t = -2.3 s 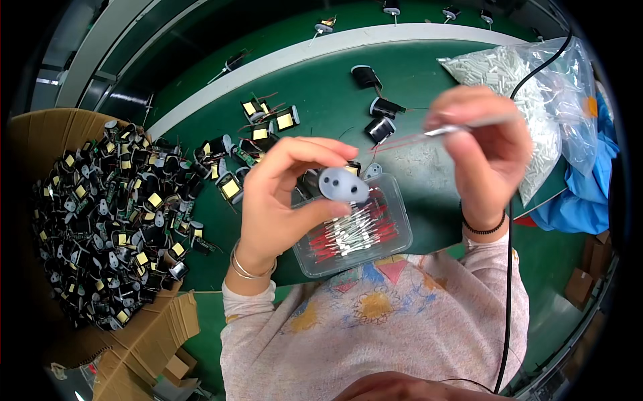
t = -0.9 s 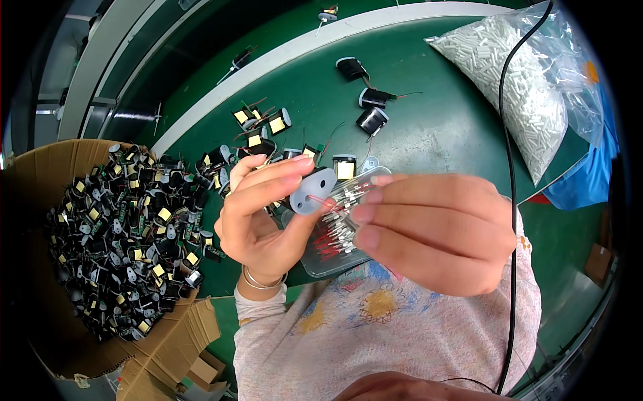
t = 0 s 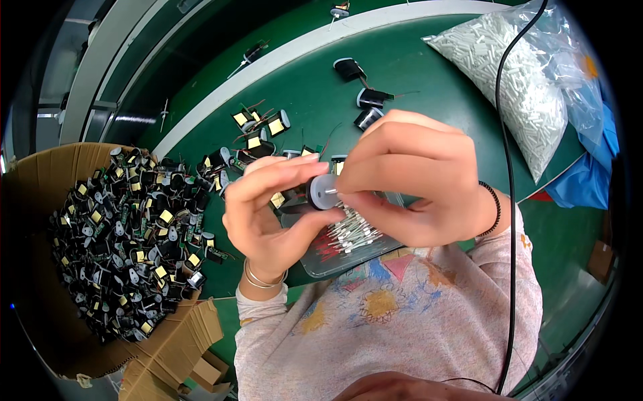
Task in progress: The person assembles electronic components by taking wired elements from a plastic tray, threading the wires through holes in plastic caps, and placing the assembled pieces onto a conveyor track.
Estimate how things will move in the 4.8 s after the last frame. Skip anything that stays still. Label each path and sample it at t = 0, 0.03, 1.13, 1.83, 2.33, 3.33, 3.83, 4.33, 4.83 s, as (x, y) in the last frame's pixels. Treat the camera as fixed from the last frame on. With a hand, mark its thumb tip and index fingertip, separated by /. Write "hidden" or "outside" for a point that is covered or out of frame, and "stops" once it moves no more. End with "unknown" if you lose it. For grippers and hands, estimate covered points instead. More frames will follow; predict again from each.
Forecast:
black component with grey cap: (318, 192) (316, 194) (259, 173) (227, 75) (231, 55) stops
black component with grey cap: (277, 124) (277, 124) (277, 124) (277, 124) (286, 139) (313, 187) (304, 167) (304, 179) (308, 179)
white element with red wires: (335, 190) (332, 192) (279, 155) (243, 63) (236, 42) stops
white element with red wires: hidden hidden hidden hidden hidden (363, 123) (413, 165) (385, 193) (378, 175)
left hand: (339, 199)/(304, 177) (341, 205)/(300, 181) (298, 168)/(287, 154) (256, 75)/(248, 68) (297, 127)/(284, 116) (337, 216)/(320, 169) (329, 173)/(301, 140) (330, 179)/(282, 162) (330, 177)/(290, 165)
right hand: (361, 195)/(348, 188) (364, 194)/(350, 185) (319, 159)/(313, 136) (349, 177)/(339, 156) (369, 222)/(360, 217) (348, 122)/(349, 103) (394, 165)/(397, 138) (376, 190)/(375, 170) (378, 178)/(374, 156)

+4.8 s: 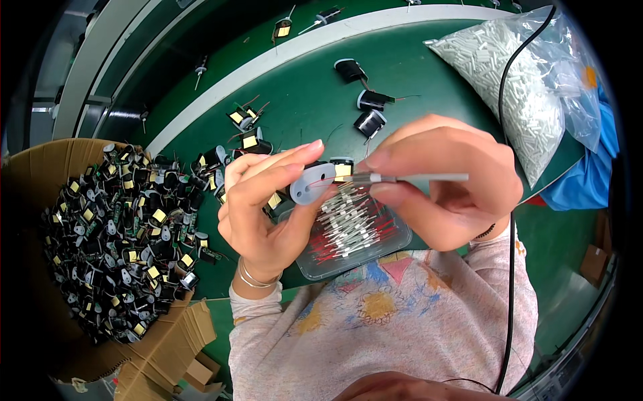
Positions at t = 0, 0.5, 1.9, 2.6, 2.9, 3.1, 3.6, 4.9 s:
black component with grey cap: (310, 182) (306, 181) (304, 190) (326, 189) (321, 187) (313, 166) (258, 42) (258, 42)
black component with grey cap: (305, 159) (305, 159) (305, 159) (305, 159) (305, 159) (305, 159) (305, 159) (307, 175)
white element with red wires: (378, 178) (350, 212) (342, 222) (340, 186) (312, 122) (295, 87) (264, 28) (264, 28)
left hand: (332, 180)/(293, 168) (324, 179)/(282, 167) (320, 188)/(266, 178) (327, 204)/(301, 192) (324, 200)/(307, 190) (321, 170)/(306, 158) (292, 94)/(286, 83) (331, 204)/(305, 151)
right hand: (384, 184)/(383, 161) (368, 217)/(368, 204) (363, 236)/(361, 228) (366, 193)/(350, 183) (364, 191)/(343, 182) (354, 162)/(338, 146) (370, 228)/(360, 223) (361, 185)/(337, 153)

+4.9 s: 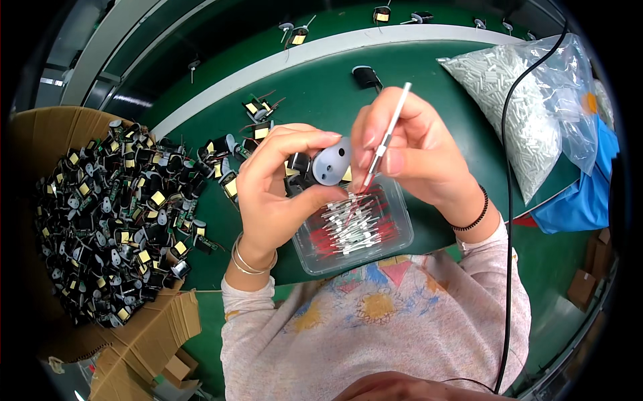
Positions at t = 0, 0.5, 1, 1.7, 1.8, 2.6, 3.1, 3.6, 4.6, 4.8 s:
black component with grey cap: (329, 162) (318, 172) (340, 198) (338, 168) (338, 169) (342, 183) (342, 180) (344, 182) (337, 172) (336, 173)
white element with red wires: (381, 151) (433, 145) (374, 145) (433, 134) (435, 142) (416, 192) (408, 194) (404, 193) (356, 166) (355, 151)
left hand: (348, 192)/(330, 138) (329, 193)/(327, 148) (332, 222)/(355, 182) (350, 196)/(346, 148) (352, 196)/(345, 147) (355, 198)/(350, 158) (353, 194)/(344, 157) (353, 195)/(344, 158) (338, 196)/(319, 181) (332, 195)/(318, 182)
right hand: (389, 167)/(370, 137) (413, 161)/(424, 142) (379, 160)/(378, 143) (419, 144)/(439, 119) (421, 154)/(441, 130) (403, 206)/(426, 191) (394, 235)/(404, 220) (393, 239)/(400, 212) (379, 187)/(363, 168) (376, 190)/(360, 170)

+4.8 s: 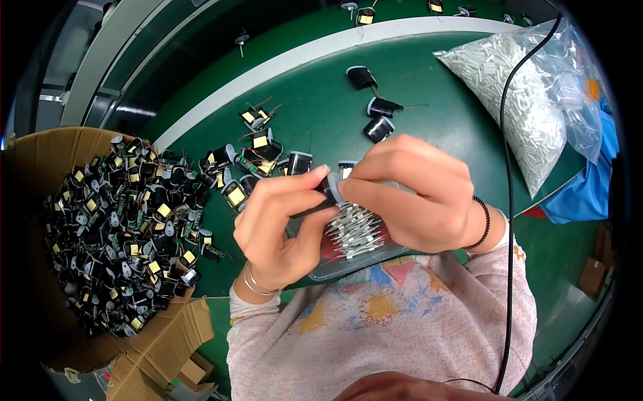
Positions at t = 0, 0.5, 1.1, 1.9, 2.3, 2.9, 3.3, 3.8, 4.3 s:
black component with grey cap: (325, 191) (319, 145) (289, 43) stops
black component with grey cap: (248, 115) (248, 115) (249, 111) (247, 173) (300, 202) (315, 180) (318, 184) (329, 186) (321, 183)
white element with red wires: (341, 169) (341, 137) (307, 38) stops
white element with red wires: hidden hidden hidden (334, 178) (340, 169) (368, 218) (372, 201) (390, 171) (371, 199)
left hand: (329, 205)/(313, 194) (325, 156)/(308, 140) (260, 120)/(258, 108) (271, 190)/(252, 153) (319, 238)/(314, 194) (340, 184)/(303, 150) (339, 186)/(296, 165) (343, 190)/(312, 169) (333, 187)/(297, 168)
right hand: (372, 201)/(353, 183) (360, 149)/(347, 124) (370, 231)/(364, 229) (362, 179)/(360, 168) (364, 172)/(357, 150) (396, 223)/(407, 205) (385, 217)/(388, 199) (395, 185)/(394, 161) (380, 215)/(377, 205)

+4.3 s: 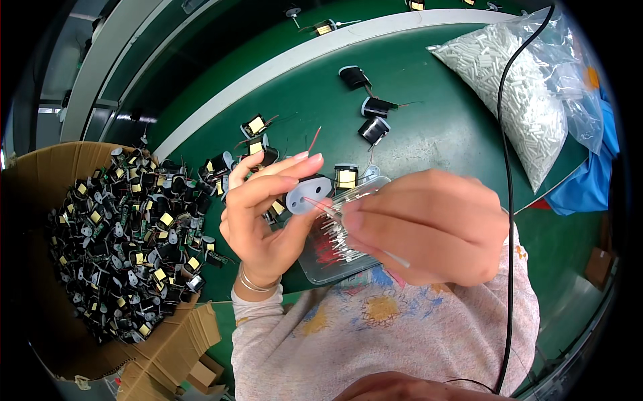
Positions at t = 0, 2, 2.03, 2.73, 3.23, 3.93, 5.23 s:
black component with grey cap: (307, 194) (301, 114) (291, 101) (262, 46) stops
black component with grey cap: (353, 77) (353, 77) (352, 77) (339, 70) (257, 82) (302, 211) (292, 182)
white element with red wires: (344, 219) (330, 105) (319, 92) (263, 55) stops
white element with red wires: hidden hidden hidden hidden hidden (350, 158) (414, 159)
left hand: (325, 194)/(285, 179) (312, 132)/(300, 119) (299, 109)/(289, 98) (344, 82)/(331, 64) (253, 73)/(259, 56) (319, 226)/(339, 191) (331, 195)/(310, 147)
right hand: (370, 223)/(362, 216) (354, 146)/(342, 119) (362, 138)/(348, 105) (368, 231)/(358, 227) (363, 237)/(359, 231) (380, 129)/(371, 116) (403, 171)/(411, 131)

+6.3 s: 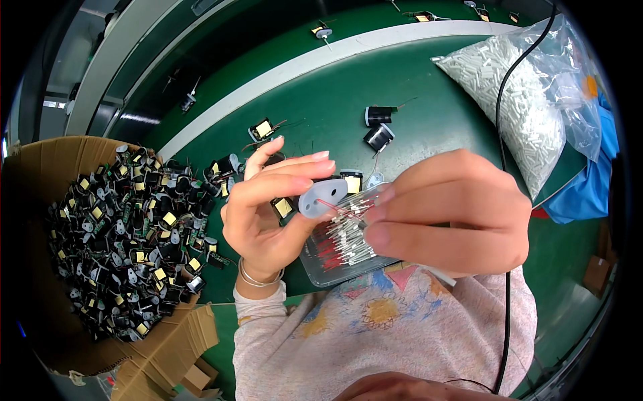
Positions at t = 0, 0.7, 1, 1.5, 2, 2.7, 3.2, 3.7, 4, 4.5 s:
black component with grey cap: (321, 197) (314, 193) (312, 195) (318, 199) (318, 202) (319, 205) (328, 207) (299, 89) (292, 76) (281, 58)
black component with grey cap: (379, 115) (379, 115) (379, 115) (379, 115) (379, 115) (379, 115) (379, 115) (379, 115) (379, 115) (364, 107)
white element with red wires: (368, 231) (356, 223) (357, 221) (369, 216) (369, 218) (357, 209) (351, 204) (324, 81) (292, 39) (294, 46)
left hand: (339, 203)/(296, 180) (335, 197)/(289, 179) (335, 199)/(286, 181) (335, 199)/(300, 183) (335, 204)/(298, 185) (343, 217)/(305, 192) (335, 213)/(316, 206) (300, 93)/(292, 85) (308, 67)/(304, 55) (376, 126)/(358, 101)
right hand: (391, 230)/(385, 224) (387, 243)/(372, 228) (388, 237)/(373, 223) (386, 231)/(379, 210) (387, 232)/(378, 214) (363, 215)/(350, 210) (377, 209)/(357, 196) (365, 132)/(354, 105) (372, 242)/(359, 236) (361, 250)/(356, 241)

